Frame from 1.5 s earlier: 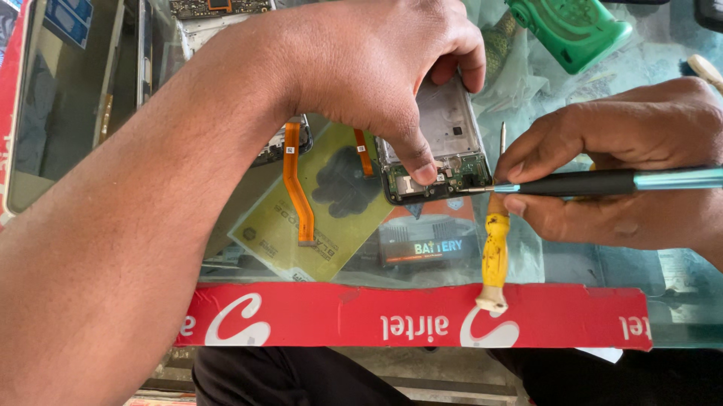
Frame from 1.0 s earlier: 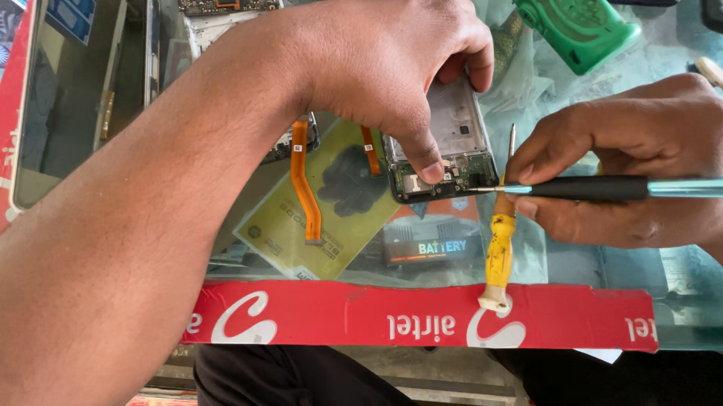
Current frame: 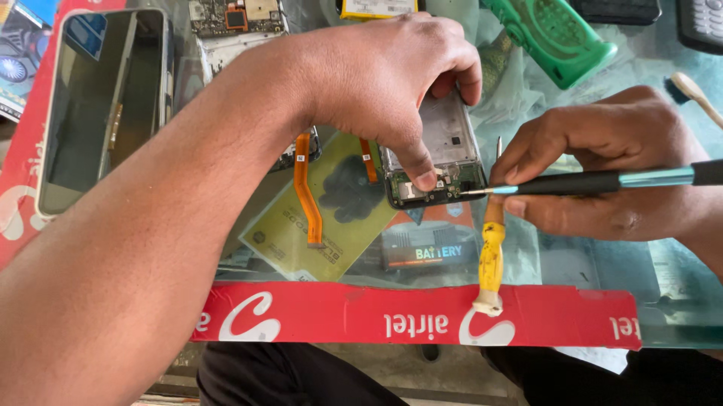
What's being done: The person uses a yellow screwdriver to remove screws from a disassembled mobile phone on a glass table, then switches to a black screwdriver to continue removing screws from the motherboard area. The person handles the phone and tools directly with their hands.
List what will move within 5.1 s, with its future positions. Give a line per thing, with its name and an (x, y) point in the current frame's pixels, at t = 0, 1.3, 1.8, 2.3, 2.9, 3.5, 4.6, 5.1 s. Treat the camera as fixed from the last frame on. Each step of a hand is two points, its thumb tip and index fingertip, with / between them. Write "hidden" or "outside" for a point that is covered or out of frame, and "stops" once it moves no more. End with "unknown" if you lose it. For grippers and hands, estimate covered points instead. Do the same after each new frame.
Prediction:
black and light-blue precision screwdriver: (604, 182) (575, 182) (593, 184) (592, 175) (594, 172) (595, 177) stops
right hand: (520, 201)/(532, 185) (509, 207)/(509, 176) (515, 210)/(523, 180) (508, 200)/(525, 177) (508, 198)/(521, 179) (510, 203)/(525, 179) (514, 199)/(526, 177) (509, 196)/(524, 172)

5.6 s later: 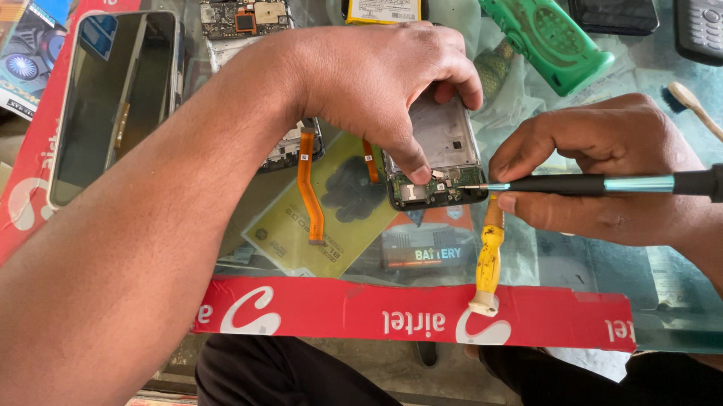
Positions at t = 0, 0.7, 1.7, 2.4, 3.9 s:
black and light-blue precision screwdriver: (595, 185) (597, 190) (579, 187) (570, 181) (566, 186)
left hand: (411, 183)/(475, 103) (405, 174)/(469, 100) (410, 171)/(466, 100) (413, 172)/(471, 100) (399, 195)/(470, 99)

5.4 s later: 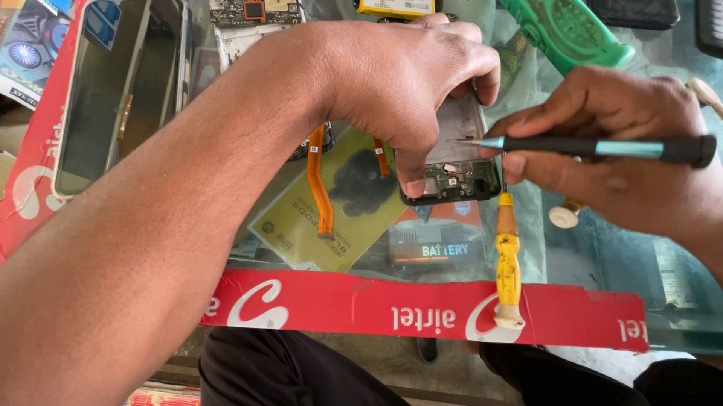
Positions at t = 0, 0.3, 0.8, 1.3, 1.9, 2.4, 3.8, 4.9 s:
black and light-blue precision screwdriver: (587, 147) (591, 174) (582, 182) (572, 210) (620, 195) (603, 188) (634, 188) (579, 192)
yellow screwdriver with white cap: (507, 254) (507, 254) (507, 254) (513, 282) (569, 275) (568, 270) (545, 234) (545, 234)
right hand: (517, 159)/(539, 138) (519, 192)/(527, 168) (518, 199)/(524, 175) (519, 234)/(518, 214) (520, 219)/(503, 183) (529, 233)/(510, 172) (555, 184)/(525, 156) (515, 203)/(519, 178)

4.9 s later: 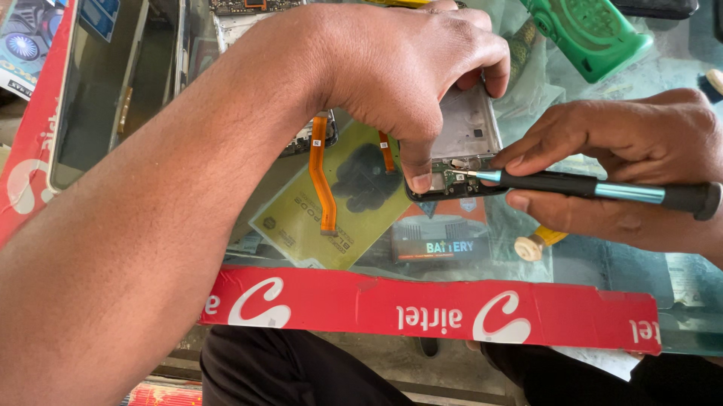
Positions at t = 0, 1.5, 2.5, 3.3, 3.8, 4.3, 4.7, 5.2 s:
black and light-blue precision screwdriver: (587, 187) (594, 188) (593, 191) (592, 197) (593, 188) (653, 154) (629, 166) (625, 170)
right hand: (521, 198)/(525, 174) (525, 192)/(528, 176) (530, 200)/(525, 177) (525, 208)/(526, 180) (528, 197)/(531, 177) (560, 162)/(568, 139) (559, 175)/(565, 163) (565, 179)/(556, 164)

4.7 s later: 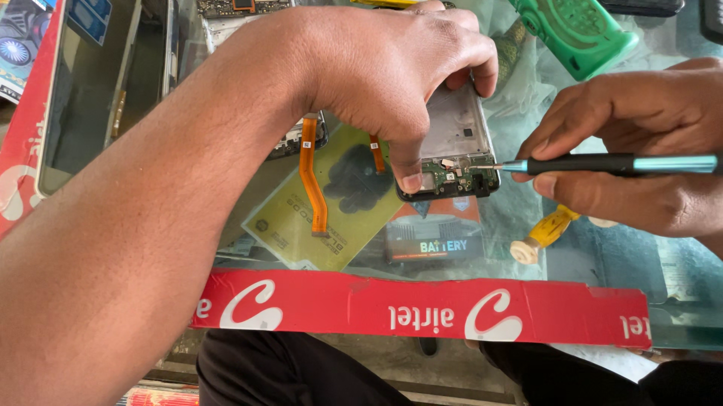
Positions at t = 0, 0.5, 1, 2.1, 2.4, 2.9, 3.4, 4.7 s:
black and light-blue precision screwdriver: (619, 164) (616, 167) (613, 169) (616, 168) (615, 173) (611, 189) (648, 162) (614, 187)
right hand: (551, 173)/(556, 161) (557, 177)/(548, 162) (546, 174)/(547, 161) (553, 177)/(552, 165) (555, 183)/(550, 169) (542, 195)/(551, 177) (558, 167)/(564, 145) (541, 193)/(553, 174)

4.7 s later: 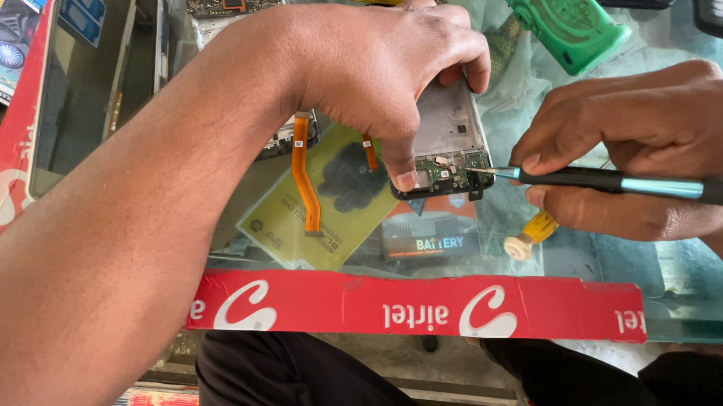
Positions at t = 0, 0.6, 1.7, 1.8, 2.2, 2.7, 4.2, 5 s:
black and light-blue precision screwdriver: (610, 182) (592, 215) (613, 182) (612, 181) (608, 178) (609, 141) (586, 227) (544, 259)
right hand: (537, 188)/(549, 170) (522, 194)/(537, 187) (539, 188)/(553, 164) (531, 184)/(548, 159) (532, 186)/(543, 161) (540, 159)/(545, 147) (497, 199)/(529, 178) (469, 218)/(514, 194)

